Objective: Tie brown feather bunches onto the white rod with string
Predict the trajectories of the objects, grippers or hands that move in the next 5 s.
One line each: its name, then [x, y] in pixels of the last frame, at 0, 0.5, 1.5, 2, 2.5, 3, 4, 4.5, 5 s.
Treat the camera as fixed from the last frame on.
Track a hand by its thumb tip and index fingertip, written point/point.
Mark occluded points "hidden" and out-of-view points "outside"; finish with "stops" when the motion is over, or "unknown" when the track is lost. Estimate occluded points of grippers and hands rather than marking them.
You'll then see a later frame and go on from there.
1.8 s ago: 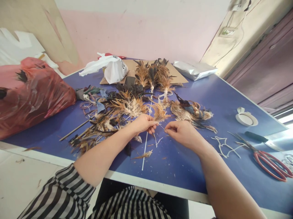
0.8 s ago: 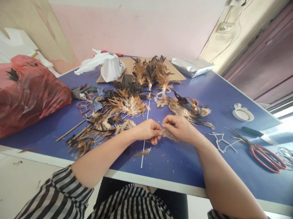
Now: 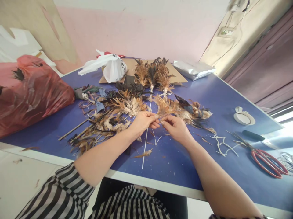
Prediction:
small brown feather bunch: [164, 108] [168, 131] [160, 109] [162, 121] [160, 127] [162, 125] [163, 124] [160, 122] [161, 120]
short thin white string: [157, 139] [151, 144] [148, 142] stops
left hand: [159, 117]/[159, 120] [160, 132]/[160, 138] [155, 120]/[155, 123] [161, 128]/[157, 132] [161, 125]/[158, 128] [160, 121]/[160, 123] [163, 123]/[160, 123] [159, 123]/[158, 123] [160, 126]/[158, 124]
right hand: [162, 122]/[161, 124] [168, 122]/[165, 125] [160, 124]/[156, 126] [163, 122]/[161, 124] [161, 124]/[161, 127] [162, 120]/[162, 122] [164, 120]/[160, 117] [163, 123]/[162, 124] [163, 129]/[162, 129]

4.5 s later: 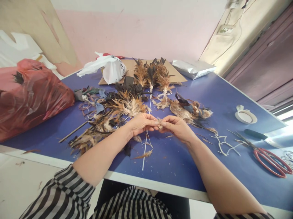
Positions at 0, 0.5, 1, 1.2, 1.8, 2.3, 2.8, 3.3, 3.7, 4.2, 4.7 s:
small brown feather bunch: [160, 123] [161, 121] [163, 123] [163, 124] [163, 123] [164, 118] [165, 126] [155, 109] [125, 95] hidden hidden
left hand: [159, 123]/[158, 123] [160, 127]/[158, 124] [161, 122]/[166, 123] [161, 123]/[166, 123] [161, 122]/[164, 124] [158, 120]/[156, 120] [159, 117]/[160, 120] [156, 115]/[152, 116] [135, 103]/[131, 103] [156, 119]/[154, 121] [161, 124]/[163, 124]
right hand: [163, 124]/[162, 124] [163, 129]/[162, 130] [163, 123]/[161, 121] [164, 124]/[160, 122] [163, 123]/[162, 123] [171, 120]/[172, 120] [167, 123]/[165, 123] [163, 125]/[159, 122] [186, 112]/[185, 110] [190, 116]/[189, 115] [177, 117]/[176, 118]

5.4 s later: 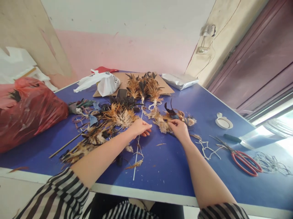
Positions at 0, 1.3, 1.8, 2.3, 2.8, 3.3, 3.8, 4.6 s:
fluffy brown feather bunch: hidden [158, 121] [159, 122] [160, 122] [158, 122] [158, 122] [154, 125] [151, 126]
strip of tan feathers: [163, 123] [172, 115] [171, 116] [175, 117] [173, 117] [173, 118] [167, 117] [168, 117]
left hand: [153, 126]/[151, 129] [162, 128]/[160, 127] [159, 128]/[157, 126] [160, 128]/[159, 128] [160, 130]/[157, 130] [154, 128]/[154, 128] [154, 133]/[153, 136] [152, 134]/[151, 137]
right hand: [170, 123]/[169, 123] [164, 125]/[161, 122] [172, 122]/[169, 119] [161, 124]/[161, 127] [161, 125]/[162, 125] [159, 126]/[159, 125] [154, 129]/[154, 129] [154, 127]/[155, 129]

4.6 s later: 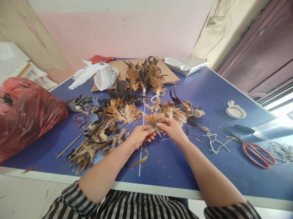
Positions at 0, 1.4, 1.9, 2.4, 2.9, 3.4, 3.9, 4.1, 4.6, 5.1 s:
fluffy brown feather bunch: [154, 121] [139, 109] [145, 112] [156, 123] [157, 120] [157, 122] [156, 121] [156, 120] [157, 121] [157, 123]
left hand: [156, 130]/[155, 133] [144, 120]/[145, 119] [150, 123]/[150, 125] [156, 128]/[156, 132] [155, 127]/[154, 133] [153, 125]/[155, 129] [155, 128]/[154, 129] [155, 128]/[155, 129] [156, 130]/[156, 136] [157, 131]/[155, 138]
right hand: [158, 123]/[159, 124] [166, 119]/[167, 122] [156, 126]/[155, 121] [157, 126]/[156, 126] [156, 127]/[155, 125] [157, 124]/[156, 124] [155, 126]/[156, 122] [155, 126]/[156, 124] [154, 129]/[156, 129] [153, 130]/[154, 131]

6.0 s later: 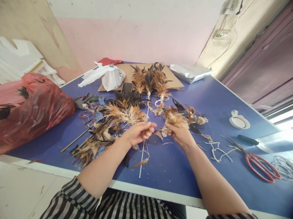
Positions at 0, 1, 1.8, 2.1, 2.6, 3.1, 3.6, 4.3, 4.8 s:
fluffy brown feather bunch: [149, 126] [164, 129] [156, 119] [158, 120] [159, 123] [154, 118] [156, 119] [164, 125] [161, 121]
left hand: [151, 125]/[155, 126] [160, 137]/[161, 138] [158, 130]/[159, 132] [159, 131]/[162, 133] [159, 133]/[160, 137] [155, 129]/[158, 130] [157, 130]/[158, 131] [160, 136]/[163, 138] [158, 130]/[158, 132]
right hand: [166, 124]/[167, 124] [158, 132]/[157, 131] [160, 129]/[159, 128] [159, 129]/[160, 131] [159, 132]/[159, 130] [155, 134]/[156, 129] [156, 134]/[158, 131] [159, 132]/[158, 130] [158, 129]/[159, 128]

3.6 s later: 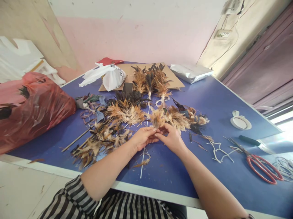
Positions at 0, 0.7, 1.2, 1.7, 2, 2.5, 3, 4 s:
fluffy brown feather bunch: [157, 119] [165, 126] [162, 121] [158, 120] [158, 118] [161, 121] [143, 105] [146, 108]
strip of tan feathers: [176, 118] [176, 118] [176, 118] [176, 118] [176, 118] [176, 118] [171, 118] [172, 123]
left hand: [158, 130]/[159, 132] [161, 136]/[164, 138] [159, 130]/[159, 132] [160, 131]/[160, 135] [158, 128]/[157, 132] [160, 132]/[160, 137] [145, 116]/[147, 118] [147, 118]/[149, 120]
right hand: [157, 134]/[159, 131] [161, 133]/[159, 130] [159, 129]/[161, 129] [160, 129]/[160, 129] [161, 129]/[162, 124] [162, 128]/[162, 129] [168, 123]/[169, 124] [147, 149]/[147, 151]

